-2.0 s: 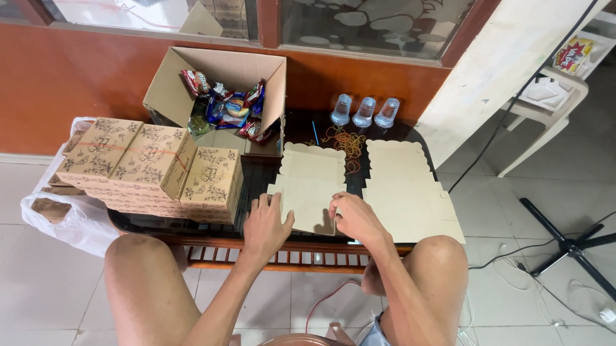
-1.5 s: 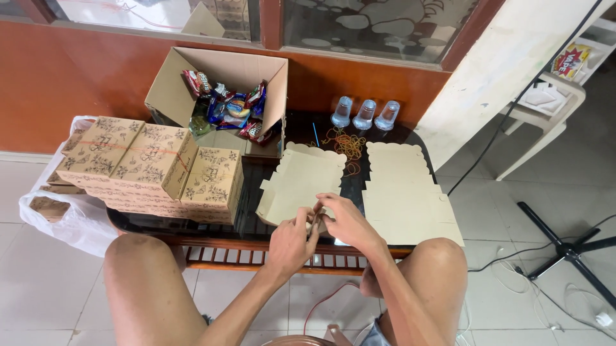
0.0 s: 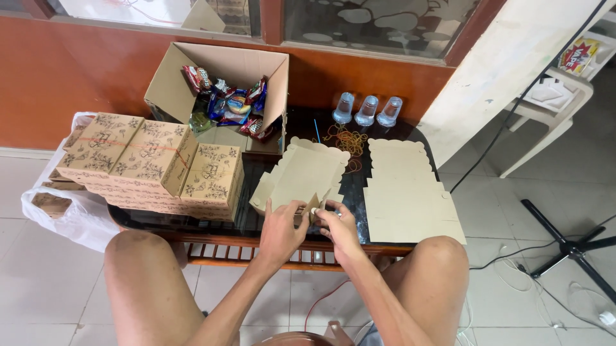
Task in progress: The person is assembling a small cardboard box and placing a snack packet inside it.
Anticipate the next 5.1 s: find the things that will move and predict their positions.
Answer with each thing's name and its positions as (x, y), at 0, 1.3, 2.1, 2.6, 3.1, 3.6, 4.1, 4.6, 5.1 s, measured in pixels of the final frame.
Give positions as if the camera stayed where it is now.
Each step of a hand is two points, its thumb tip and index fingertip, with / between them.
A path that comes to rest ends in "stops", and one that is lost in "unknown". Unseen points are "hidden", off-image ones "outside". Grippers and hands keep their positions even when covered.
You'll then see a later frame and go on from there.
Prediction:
small scalloped cardboard box: (302, 181) (301, 179) (304, 179) (305, 178) (305, 178) (314, 184) (313, 180) (318, 184) (315, 193)
left hand: (306, 216)/(306, 208) (305, 216)/(308, 211) (306, 222)/(315, 215) (310, 228)/(318, 219) (309, 234)/(314, 225) (304, 227)/(303, 225) (317, 224)/(312, 225) (278, 203)/(274, 185) (273, 215)/(275, 198)
right hand: (314, 211)/(324, 202) (314, 210)/(320, 207) (319, 208)/(317, 216) (320, 209)/(322, 218) (325, 214)/(326, 227) (348, 216)/(353, 225) (321, 194)/(327, 195) (277, 229)/(294, 202) (287, 250)/(286, 213)

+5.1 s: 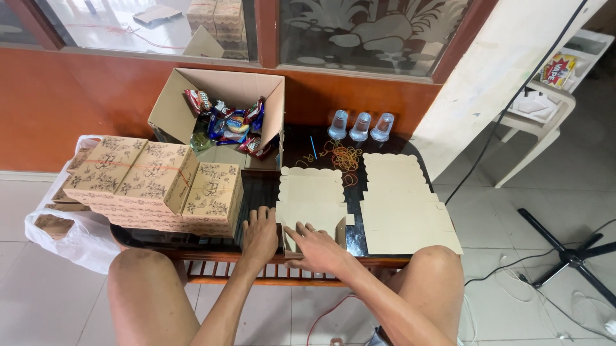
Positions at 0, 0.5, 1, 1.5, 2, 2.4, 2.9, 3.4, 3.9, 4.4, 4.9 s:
small scalloped cardboard box: (312, 208) (310, 210) (310, 212) (313, 214) (311, 209) (312, 209) (313, 204) (325, 205) (324, 204) (324, 209) (319, 209)
left hand: (272, 231)/(273, 214) (272, 225)/(276, 213) (283, 217)/(286, 214) (285, 224)/(289, 221) (287, 226)/(288, 224) (292, 227)/(289, 223) (293, 236)/(293, 231) (296, 227)/(293, 209) (301, 230)/(296, 221) (292, 225)/(292, 222) (293, 223)/(293, 226)
right hand: (286, 264)/(285, 228) (288, 268)/(284, 234) (287, 268)/(281, 236) (288, 265)/(292, 243) (299, 259)/(303, 232) (287, 248)/(302, 233) (298, 219)/(290, 211) (303, 212)/(297, 208) (303, 214)/(304, 208) (302, 217)/(297, 213) (297, 221)/(294, 217)

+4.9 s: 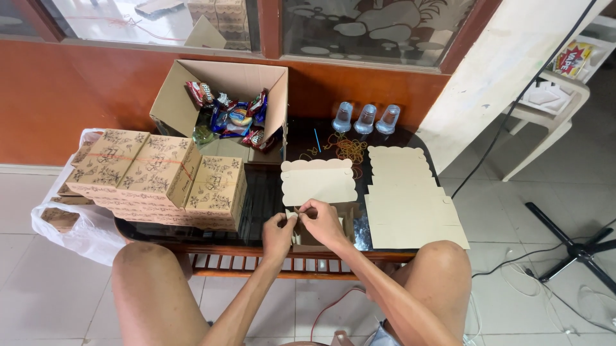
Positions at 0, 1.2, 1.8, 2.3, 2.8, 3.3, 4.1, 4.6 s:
small scalloped cardboard box: (322, 204) (323, 203) (322, 203) (321, 203) (323, 203) (321, 204) (318, 205) (307, 207)
left hand: (296, 218)/(296, 221) (292, 216)/(296, 217) (294, 219)/(292, 220) (294, 218)/(294, 220) (290, 215)/(294, 216) (292, 213)/(294, 214) (293, 213)/(291, 215) (278, 215)/(280, 216)
right hand: (300, 216)/(297, 212) (299, 216)/(297, 215) (298, 218)/(296, 216) (301, 217)/(297, 214) (301, 217)/(299, 214) (300, 214)/(298, 211) (297, 222)/(288, 218) (319, 206)/(319, 204)

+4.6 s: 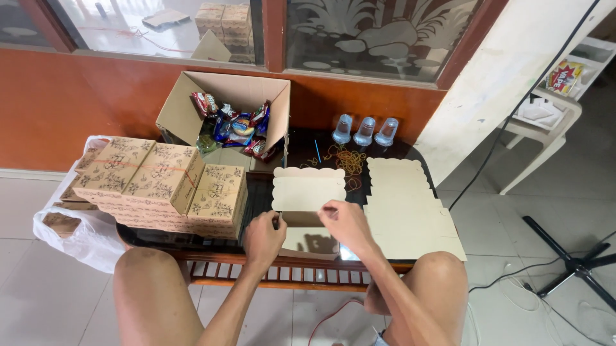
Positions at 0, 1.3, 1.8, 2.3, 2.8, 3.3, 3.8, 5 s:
small scalloped cardboard box: (308, 215) (291, 207) (299, 206) (300, 208) (300, 211) (295, 214) (289, 214) (282, 213)
left hand: (279, 222)/(281, 224) (324, 236)/(323, 224) (323, 246)/(324, 239) (316, 260)/(314, 258) (322, 251)/(319, 255) (321, 252)/(316, 251) (312, 223)/(313, 221) (305, 221)/(310, 224)
right hand: (320, 214)/(319, 212) (329, 221)/(326, 220) (326, 215)/(322, 216) (325, 216)/(327, 214) (330, 210)/(331, 210) (324, 218)/(326, 214) (315, 219)/(319, 213) (312, 224)/(317, 210)

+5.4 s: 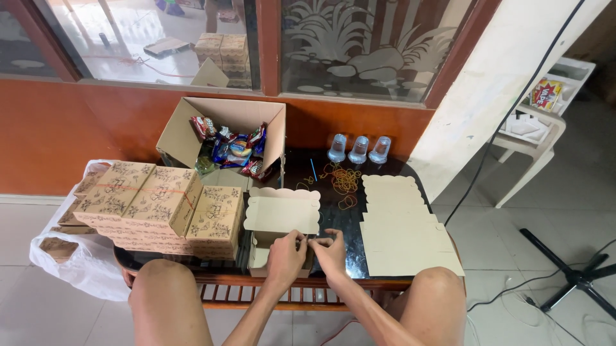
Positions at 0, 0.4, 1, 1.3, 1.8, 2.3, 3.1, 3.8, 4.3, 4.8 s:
small scalloped cardboard box: (280, 233) (278, 233) (279, 234) (279, 234) (279, 235) (279, 234) (279, 234) (285, 232) (308, 236) (311, 234)
left hand: (303, 240)/(304, 243) (300, 243)/(300, 246) (302, 246)/(305, 248) (302, 243)/(306, 246) (296, 241)/(303, 244) (302, 242)/(305, 245) (298, 244)/(300, 241) (301, 247)/(302, 241) (281, 232)/(258, 214) (287, 227)/(283, 215)
right hand: (310, 240)/(323, 232) (308, 243)/(314, 238) (305, 244)/(314, 240) (305, 242)/(314, 240) (308, 243)/(311, 243) (306, 239)/(309, 244) (308, 243)/(307, 245) (314, 246)/(321, 254) (334, 243)/(340, 248) (334, 242)/(341, 252)

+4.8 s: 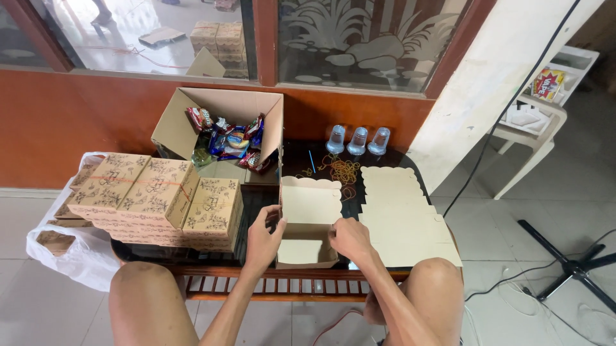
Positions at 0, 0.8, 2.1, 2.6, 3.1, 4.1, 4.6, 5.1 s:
small scalloped cardboard box: (309, 227) (307, 233) (328, 240) stops
left hand: (285, 219)/(280, 207) (284, 217)/(278, 211) (293, 226)/(295, 224) (294, 222)/(297, 226) (294, 226)/(296, 227) (294, 225)/(299, 219) (294, 225)/(296, 218) (296, 226)/(296, 214)
right hand: (332, 234)/(339, 244) (333, 230)/(340, 241) (302, 222)/(305, 225) (302, 222)/(299, 221) stops

